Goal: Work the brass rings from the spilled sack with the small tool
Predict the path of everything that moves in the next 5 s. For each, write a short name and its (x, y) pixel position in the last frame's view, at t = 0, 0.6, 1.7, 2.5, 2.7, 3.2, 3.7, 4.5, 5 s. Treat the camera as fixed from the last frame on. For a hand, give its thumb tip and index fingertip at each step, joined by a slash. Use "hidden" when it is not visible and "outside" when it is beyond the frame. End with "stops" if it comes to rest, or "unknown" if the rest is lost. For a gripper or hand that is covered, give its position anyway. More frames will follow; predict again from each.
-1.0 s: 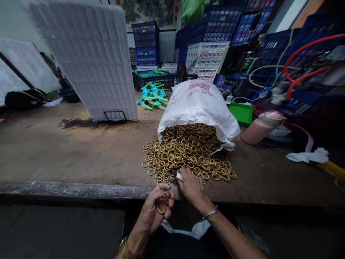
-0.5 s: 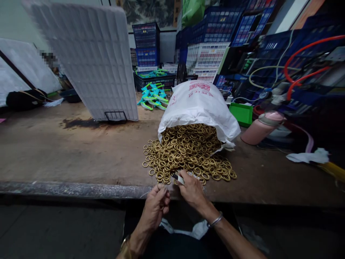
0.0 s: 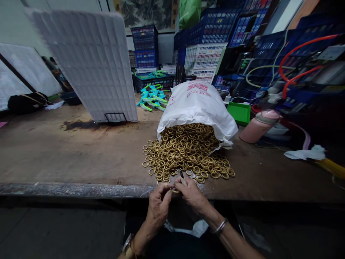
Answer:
small white-handled tool: (183, 179) (181, 181) (181, 182) (180, 181) (181, 181) (175, 189) (191, 182) (189, 179) (185, 176)
brass ring: hidden hidden hidden hidden hidden (187, 180) (187, 180) (183, 181) (175, 178)
left hand: (173, 191)/(175, 187) (173, 189)/(175, 190) (174, 186)/(174, 193) (170, 184)/(172, 193) (170, 185)/(171, 194) (171, 184)/(170, 192) (168, 185)/(171, 192) (174, 182)/(173, 185) (176, 177)/(176, 184)
right hand: (174, 184)/(178, 188) (174, 180)/(175, 189) (173, 179)/(175, 188) (172, 178)/(174, 186) (173, 177)/(175, 186) (177, 192)/(172, 191) (193, 184)/(189, 181) (188, 180)/(185, 179) (178, 173)/(178, 180)

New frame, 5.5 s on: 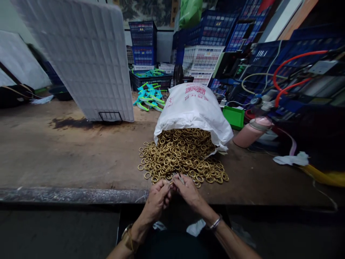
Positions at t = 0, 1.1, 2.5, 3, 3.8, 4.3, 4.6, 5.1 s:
small white-handled tool: (181, 180) (212, 180) (207, 181) (205, 191) (201, 192) (202, 189) (194, 197) (207, 186)
brass ring: hidden hidden hidden (193, 186) (192, 193) (191, 194) (190, 193) (191, 198)
left hand: (170, 182)/(170, 190) (171, 180)/(172, 183) (194, 183)/(191, 186) (194, 183)/(193, 182) (194, 192)/(194, 195) (192, 194)/(190, 198) (190, 193)/(187, 196) (191, 197)/(189, 201)
right hand: (174, 177)/(174, 185) (208, 179)/(206, 181) (203, 179)/(200, 178) (197, 188)/(194, 188) (193, 189)/(195, 194) (194, 188)/(193, 195) (192, 197)/(188, 198) (208, 189)/(204, 186)

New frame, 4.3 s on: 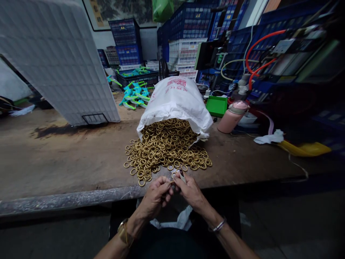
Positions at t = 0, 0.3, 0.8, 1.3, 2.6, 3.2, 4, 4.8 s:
small white-handled tool: (182, 176) (177, 185) (191, 173) (186, 173) (176, 185) (182, 173) (173, 169) (170, 174)
handful of brass rings: hidden hidden hidden (161, 197) hidden hidden (157, 188) hidden
brass ring: hidden hidden hidden hidden (168, 180) (169, 189) hidden hidden
left hand: (171, 182)/(170, 186) (169, 181)/(168, 185) (168, 184)/(168, 189) (163, 182)/(166, 185) (167, 180)/(167, 186) (168, 187)/(169, 193) (161, 176)/(163, 179) (160, 177)/(161, 184)
right hand: (175, 177)/(175, 183) (175, 186)/(172, 187) (192, 176)/(188, 174) (187, 174)/(186, 173) (174, 183)/(172, 187) (187, 177)/(182, 173) (175, 171)/(170, 168) (162, 175)/(165, 180)

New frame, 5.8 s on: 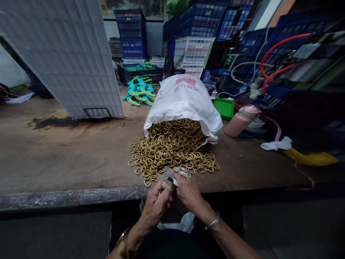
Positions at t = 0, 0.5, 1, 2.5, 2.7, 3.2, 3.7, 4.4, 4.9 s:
small white-handled tool: (174, 181) (190, 161) (190, 165) (182, 182) (181, 182) (173, 191) (182, 182) (183, 179) (179, 178)
brass ring: hidden hidden hidden (171, 188) (170, 189) (168, 189) (173, 194) (161, 196) hidden
left hand: (172, 189)/(171, 197) (164, 204)/(165, 203) (167, 203)/(165, 205) (172, 188)/(173, 193) (170, 187)/(171, 196) (168, 187)/(167, 191) (172, 194)/(172, 199) (166, 181)/(166, 184) (169, 183)/(169, 188)
right hand: (181, 187)/(175, 182) (191, 163)/(190, 158) (187, 165)/(185, 165) (172, 185)/(173, 190) (172, 184)/(173, 192) (175, 194)/(170, 194) (187, 188)/(181, 182) (180, 179)/(179, 182) (172, 178)/(173, 185)

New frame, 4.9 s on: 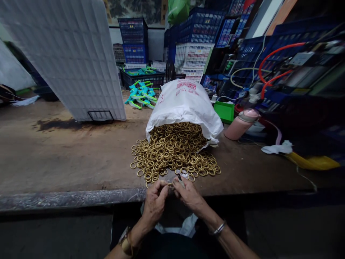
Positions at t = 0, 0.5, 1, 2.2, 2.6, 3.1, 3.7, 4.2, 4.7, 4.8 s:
small white-handled tool: (181, 181) (182, 180) (175, 189) (184, 181) (181, 184) (183, 185) (182, 177) (180, 159) (182, 165) (183, 170)
left hand: (170, 186)/(171, 191) (170, 185)/(170, 195) (172, 188)/(170, 196) (172, 189)/(175, 184) (172, 189)/(174, 192) (170, 186)/(168, 193) (171, 191)/(170, 197) (166, 186)/(170, 187) (167, 186)/(166, 193) (166, 184)/(165, 189)
right hand: (174, 180)/(175, 187) (175, 180)/(176, 187) (181, 192)/(175, 190) (176, 184)/(178, 187) (173, 183)/(178, 190) (176, 182)/(177, 190) (187, 180)/(181, 177) (180, 160)/(181, 157) (184, 166)/(181, 166) (183, 171)/(180, 171)

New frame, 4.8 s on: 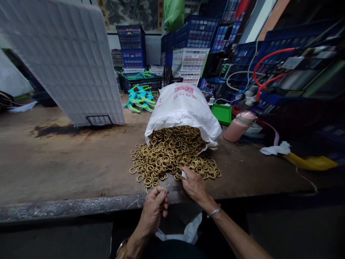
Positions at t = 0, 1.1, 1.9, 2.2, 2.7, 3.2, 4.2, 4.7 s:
small white-handled tool: (183, 174) (173, 195) (177, 187) (181, 186) (172, 195) (172, 173) (176, 177) (178, 185)
handful of brass rings: hidden hidden hidden hidden hidden (159, 213) (156, 207) hidden
left hand: (166, 190)/(165, 195) (165, 188)/(162, 190) (171, 192)/(169, 200) (169, 191)/(168, 199) (169, 193)/(166, 199) (163, 193)/(165, 201) (164, 194)/(162, 193) (164, 187)/(165, 185)
right hand: (183, 175)/(180, 175) (166, 195)/(166, 195) (169, 186)/(171, 193) (173, 185)/(173, 191) (179, 198)/(171, 193) (175, 176)/(171, 167) (179, 179)/(170, 171) (169, 184)/(172, 195)

